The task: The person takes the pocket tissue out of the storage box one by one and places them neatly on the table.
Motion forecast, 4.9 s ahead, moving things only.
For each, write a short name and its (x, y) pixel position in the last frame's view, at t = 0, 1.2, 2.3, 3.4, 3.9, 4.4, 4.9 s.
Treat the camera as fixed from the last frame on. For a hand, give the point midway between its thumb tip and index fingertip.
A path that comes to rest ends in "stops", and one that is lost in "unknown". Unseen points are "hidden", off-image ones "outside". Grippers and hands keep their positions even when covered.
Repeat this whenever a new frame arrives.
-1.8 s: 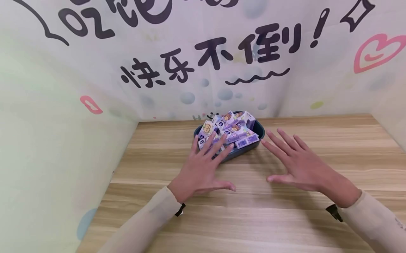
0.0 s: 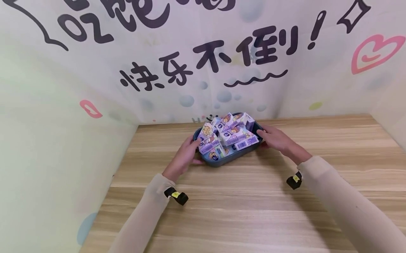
dark blue plastic storage box: (228, 141) (239, 160) (244, 178) stops
purple pocket tissue pack: (225, 123) (225, 123) (225, 123) (246, 160) (270, 137) (286, 134) (287, 137)
left hand: (200, 137) (205, 147) (205, 158) (203, 159) unknown
right hand: (256, 129) (269, 155) (281, 158) (244, 154) (271, 134) (289, 135) (290, 137)

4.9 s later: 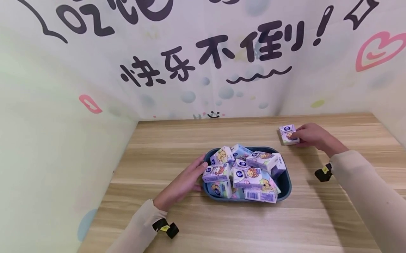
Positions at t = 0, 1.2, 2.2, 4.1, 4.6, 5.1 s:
purple pocket tissue pack: (261, 161) (261, 161) (263, 159) hidden hidden (308, 135)
right hand: (292, 135) (281, 141) (260, 153) unknown

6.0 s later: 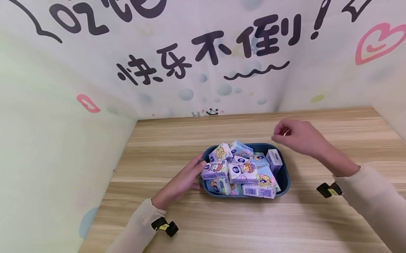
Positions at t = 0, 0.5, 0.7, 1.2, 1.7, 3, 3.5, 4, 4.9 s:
purple pocket tissue pack: (243, 172) (243, 172) (242, 172) (242, 173) (257, 151) hidden hidden (322, 128) (320, 126)
right hand: (273, 137) (245, 165) (241, 170) (240, 170) (261, 149) unknown

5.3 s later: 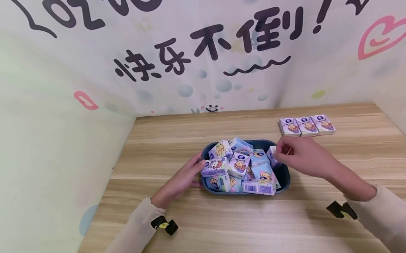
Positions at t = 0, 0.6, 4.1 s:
right hand: (274, 156) (257, 185) unknown

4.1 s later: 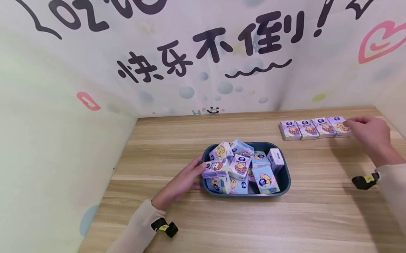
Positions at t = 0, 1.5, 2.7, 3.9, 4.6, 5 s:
purple pocket tissue pack: (275, 159) (274, 156) (300, 151) (298, 152) stops

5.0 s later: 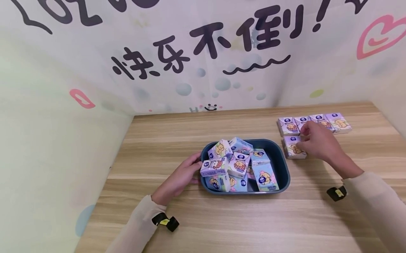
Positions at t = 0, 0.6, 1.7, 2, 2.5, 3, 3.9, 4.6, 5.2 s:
purple pocket tissue pack: (239, 164) (239, 164) (237, 164) (238, 162) (243, 158) (272, 144) (315, 143) stops
right hand: (297, 139) (263, 146) (239, 165) (239, 161) (246, 152) (276, 139) (320, 140) unknown

